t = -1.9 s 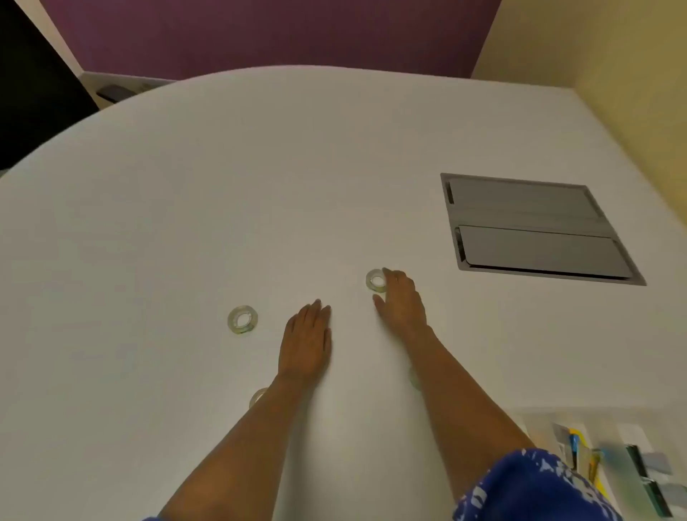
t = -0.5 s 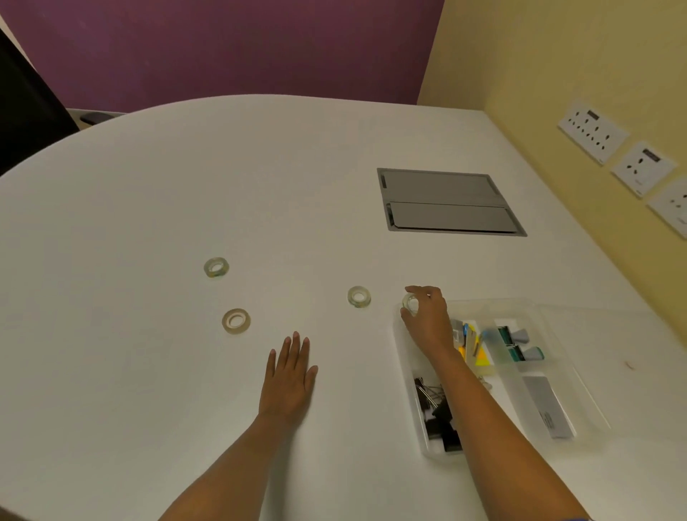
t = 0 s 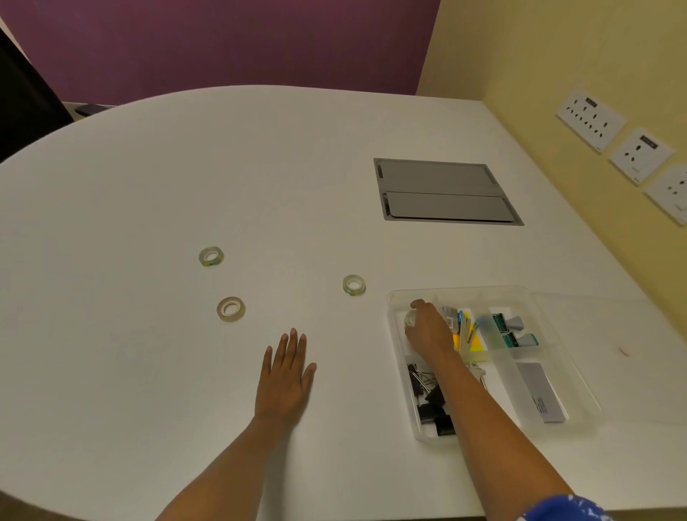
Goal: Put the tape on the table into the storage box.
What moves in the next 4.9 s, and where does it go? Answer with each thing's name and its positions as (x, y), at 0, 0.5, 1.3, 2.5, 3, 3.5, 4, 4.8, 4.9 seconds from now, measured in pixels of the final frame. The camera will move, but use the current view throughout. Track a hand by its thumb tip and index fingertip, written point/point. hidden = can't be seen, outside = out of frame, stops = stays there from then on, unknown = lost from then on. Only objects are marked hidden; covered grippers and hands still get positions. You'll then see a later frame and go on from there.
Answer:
clear tape roll: (354, 285) (354, 285) (354, 285) (352, 284) (415, 297) (418, 326) (419, 329) stops
left hand: (309, 362)/(296, 332) (309, 363)/(298, 331) (309, 360)/(297, 328) (309, 358)/(297, 326) (308, 358)/(297, 327) (308, 359)/(296, 328) (308, 358)/(296, 327) (297, 362)/(288, 331) (284, 365)/(275, 333)
right hand: (414, 326)/(414, 305) (414, 329)/(412, 315) (416, 309)/(410, 303) (349, 289)/(353, 267) (409, 310)/(417, 287) (427, 334)/(421, 312) (426, 333)/(421, 315) (351, 305)/(349, 287) (328, 306)/(328, 287)

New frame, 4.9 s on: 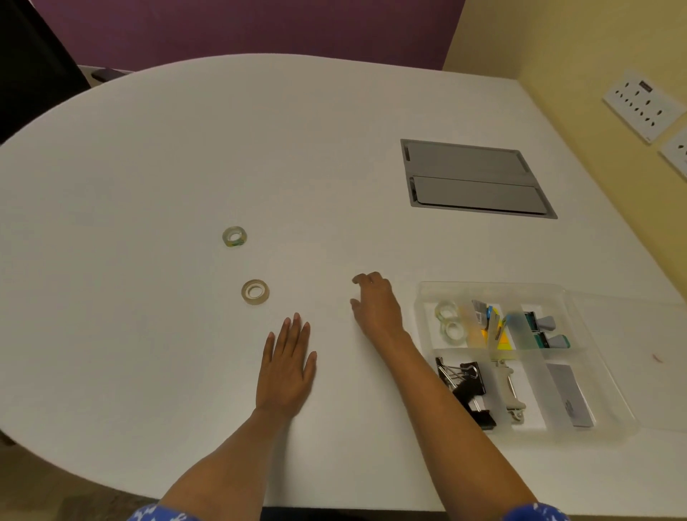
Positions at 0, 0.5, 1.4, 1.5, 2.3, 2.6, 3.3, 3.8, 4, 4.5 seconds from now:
tan tape roll: (254, 291) (254, 291) (291, 271) (324, 267) (446, 312) (436, 312) stops
left hand: (310, 352)/(302, 319) (242, 341)/(229, 308) (236, 333)/(221, 303) (253, 337)/(237, 307) (340, 360)/(325, 328) (340, 361)/(326, 330) (340, 360)/(326, 328) (283, 338)/(270, 308) (271, 331)/(260, 304) (221, 292)/(211, 268)
right hand: (357, 296)/(357, 276) (264, 299)/(272, 272) (284, 278)/(291, 251) (323, 274)/(332, 248) (440, 322)/(450, 300) (431, 322)/(439, 301) (429, 320)/(435, 298) (368, 270)/(372, 255) (340, 269)/(343, 253) (250, 248)/(253, 231)

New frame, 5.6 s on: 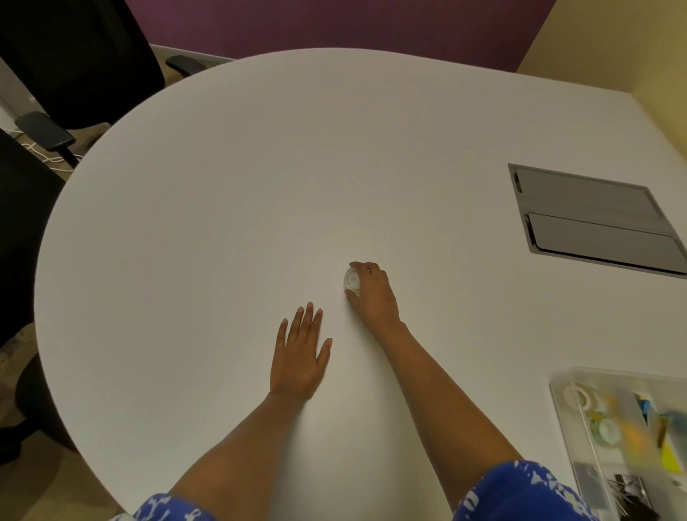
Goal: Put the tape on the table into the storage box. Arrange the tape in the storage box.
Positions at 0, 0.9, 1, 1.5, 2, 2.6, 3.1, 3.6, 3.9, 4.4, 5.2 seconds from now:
clear tape roll: (353, 280) (539, 353) (575, 370) (597, 416) (602, 413) (608, 409) (598, 413) (604, 419) hidden hidden hidden
left hand: (325, 338)/(315, 307) (438, 424)/(422, 384) (465, 435)/(448, 394) (513, 455)/(493, 414) (539, 440)/(519, 407) (605, 412)/(588, 388) (603, 426)/(577, 398) (604, 432)/(578, 400) (601, 432)/(579, 400) (591, 427)/(577, 403) (591, 420)/(571, 410)
right hand: (350, 289)/(354, 262) (537, 367)/(548, 332) (568, 381)/(578, 345) (596, 433)/(589, 393) (584, 444)/(572, 403) (627, 406)/(609, 391) (606, 419)/(593, 401) (623, 416)/(616, 401) (631, 410)/(619, 390) (632, 425)/(608, 407) (602, 405)/(593, 390)

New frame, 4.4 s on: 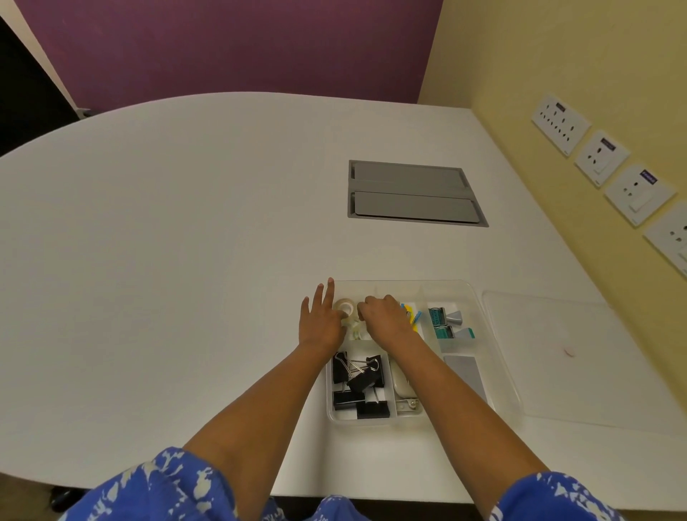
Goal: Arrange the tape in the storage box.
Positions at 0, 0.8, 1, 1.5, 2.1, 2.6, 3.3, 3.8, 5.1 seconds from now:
tan tape roll: (345, 308) (344, 309) (345, 308) (343, 309) (346, 310) (343, 310) (343, 310) (344, 308) (362, 311)
clear tape roll: hidden hidden hidden (361, 293) (356, 308) (357, 312) (354, 312) hidden (361, 311)
left hand: (346, 322)/(345, 310) (343, 315)/(342, 316) (343, 314)/(341, 314) (344, 315)/(341, 317) (349, 312)/(342, 305) (348, 313)/(339, 302) (347, 313)/(340, 300) (355, 318)/(350, 312) (341, 313)/(338, 292)
right hand: (375, 315)/(364, 308) (364, 308)/(364, 301) (360, 309)/(363, 300) (364, 294)/(372, 286) (367, 306)/(367, 302) (370, 305)/(365, 297) (366, 306)/(356, 291) (351, 324)/(355, 313) (368, 299)/(368, 287)

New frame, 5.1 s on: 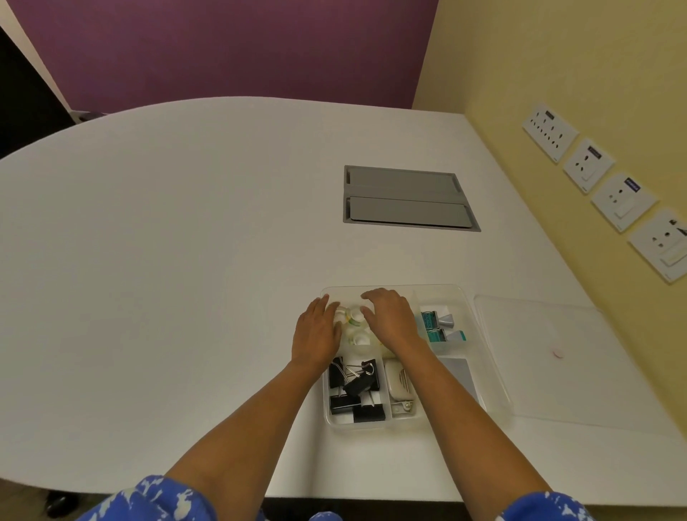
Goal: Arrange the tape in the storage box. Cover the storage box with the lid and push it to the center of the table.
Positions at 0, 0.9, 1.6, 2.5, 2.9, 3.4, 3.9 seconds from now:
clear plastic lid: (558, 356) (558, 356) (558, 356) (578, 355) (600, 306) (539, 243) (428, 275)
left hand: (337, 318)/(333, 298) (422, 277)/(416, 264) (516, 315)/(497, 299) (507, 307)/(492, 309) (536, 241)/(537, 239) (473, 193)/(489, 196) (319, 232)/(326, 222)
right hand: (363, 304)/(363, 293) (476, 284)/(476, 272) (576, 326)/(579, 309) (606, 341)/(611, 331) (645, 300)/(632, 295) (577, 268)/(559, 278) (493, 283)/(488, 268)

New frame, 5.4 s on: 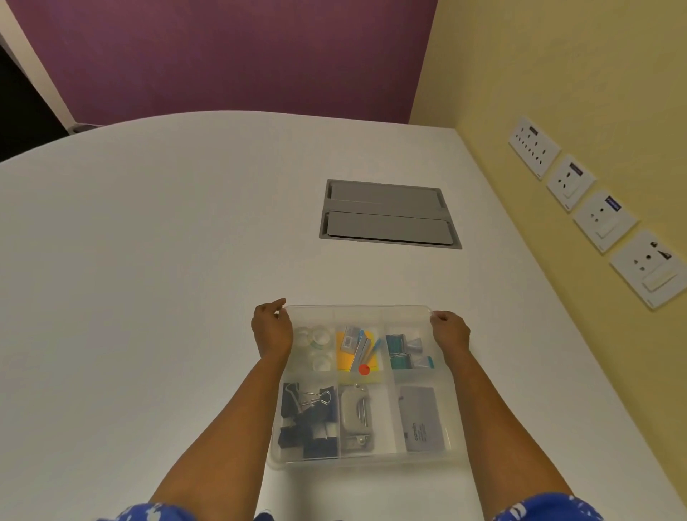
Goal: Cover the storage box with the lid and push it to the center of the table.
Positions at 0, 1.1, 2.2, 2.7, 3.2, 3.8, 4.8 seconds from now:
tan tape roll: (302, 337) (302, 337) (302, 337) (300, 343) (303, 352) hidden hidden
left hand: (278, 310)/(282, 302) (284, 303)/(291, 315) (289, 322)/(280, 309) (299, 375)/(285, 353) (319, 435)/(304, 399) (322, 441)/(309, 402) (328, 356)/(315, 333)
right hand: (438, 315)/(435, 316) (431, 306)/(427, 317) (429, 321)/(436, 317) (430, 367)/(445, 345) (421, 423)/(422, 387) (436, 451)/(422, 390) (405, 347)/(418, 318)

